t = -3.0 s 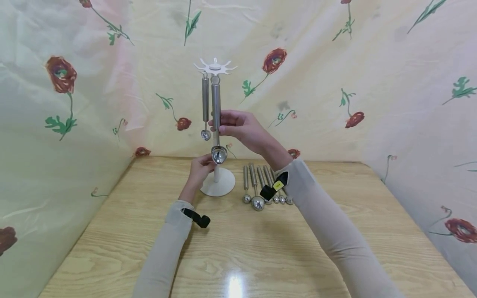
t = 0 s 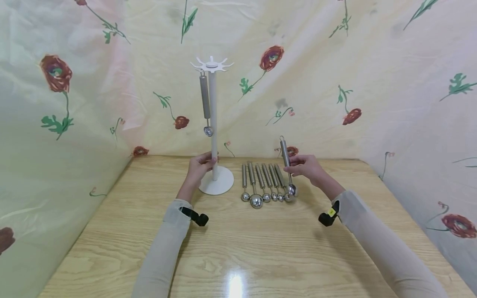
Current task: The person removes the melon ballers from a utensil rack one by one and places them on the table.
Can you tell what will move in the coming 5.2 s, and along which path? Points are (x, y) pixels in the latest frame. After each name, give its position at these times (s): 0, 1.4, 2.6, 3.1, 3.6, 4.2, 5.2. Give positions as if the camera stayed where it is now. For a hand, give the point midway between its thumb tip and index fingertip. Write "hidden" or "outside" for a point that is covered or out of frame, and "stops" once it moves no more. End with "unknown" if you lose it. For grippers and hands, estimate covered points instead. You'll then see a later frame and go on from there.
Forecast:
large steel melon baller: (288, 169) (294, 178) (291, 180) (291, 181) (290, 181) (290, 182) (290, 192)
right hand: (293, 166) (299, 175) (297, 178) (297, 178) (296, 179) (296, 179) (293, 167)

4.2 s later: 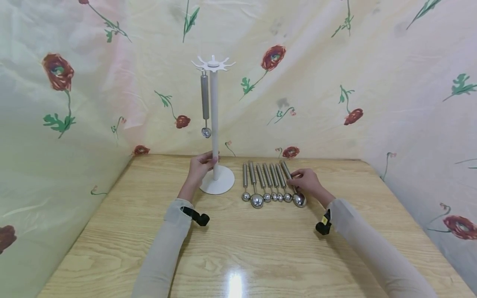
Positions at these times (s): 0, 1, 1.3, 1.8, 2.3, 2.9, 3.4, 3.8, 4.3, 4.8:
small steel melon baller: (205, 105) (205, 105) (205, 105) (205, 105) (205, 105) (210, 106) (210, 109) (210, 107) (210, 117) (225, 132)
right hand: (297, 179) (294, 167) (276, 153) (244, 128) (227, 116) (218, 116) (217, 117) (217, 116) (218, 127) (234, 141)

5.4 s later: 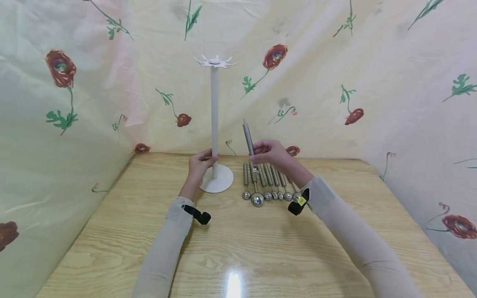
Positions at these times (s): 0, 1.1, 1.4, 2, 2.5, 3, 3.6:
small steel melon baller: (250, 147) (290, 164) (296, 166) (300, 175) stops
right hand: (258, 155) (298, 168) (303, 171) (309, 179) stops

